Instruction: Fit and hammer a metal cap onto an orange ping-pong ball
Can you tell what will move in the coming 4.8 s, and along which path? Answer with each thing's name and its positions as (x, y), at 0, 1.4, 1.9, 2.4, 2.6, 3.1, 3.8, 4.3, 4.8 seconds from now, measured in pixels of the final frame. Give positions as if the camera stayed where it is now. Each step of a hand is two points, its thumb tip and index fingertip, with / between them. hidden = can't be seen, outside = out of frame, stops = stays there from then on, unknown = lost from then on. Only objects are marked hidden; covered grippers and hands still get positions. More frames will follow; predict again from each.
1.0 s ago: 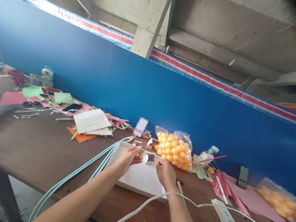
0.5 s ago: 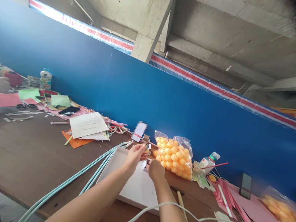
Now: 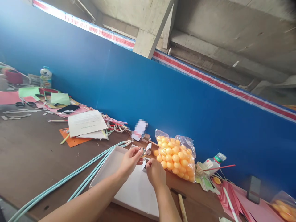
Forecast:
orange ping-pong ball with metal cap: (142, 152) (132, 149) (136, 162) (140, 175) (138, 168) (152, 145) (155, 153) (152, 154) (148, 155)
left hand: (143, 150)/(144, 150) (132, 150)/(133, 144) unknown
right hand: (150, 164)/(148, 167) (175, 174)/(175, 175) unknown

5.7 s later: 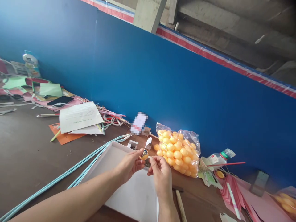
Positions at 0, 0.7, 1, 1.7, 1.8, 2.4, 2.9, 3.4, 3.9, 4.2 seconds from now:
left hand: (144, 149)/(145, 154) (145, 151)/(151, 155) (146, 153)/(151, 154) (146, 154)/(150, 157) stops
right hand: (153, 157)/(152, 159) (156, 162)/(155, 162) (156, 163)/(154, 162) (155, 163)/(153, 163) stops

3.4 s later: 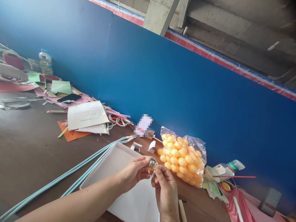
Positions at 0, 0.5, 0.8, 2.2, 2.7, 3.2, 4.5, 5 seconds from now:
small wooden-handled hammer: (182, 210) (182, 210) (182, 210) (182, 210) (182, 210) (182, 210) (182, 210) (177, 194)

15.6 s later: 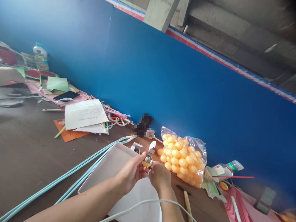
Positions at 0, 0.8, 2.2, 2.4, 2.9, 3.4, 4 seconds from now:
left hand: (147, 153)/(151, 160) (145, 152)/(150, 160) (146, 154)/(151, 162) (147, 154)/(152, 163) (149, 156)/(154, 165) stops
right hand: (153, 169)/(148, 170) (162, 166)/(162, 166) (161, 166)/(158, 169) (159, 167)/(157, 166) (157, 168)/(156, 167) (157, 168)/(156, 169) (157, 169)/(156, 170)

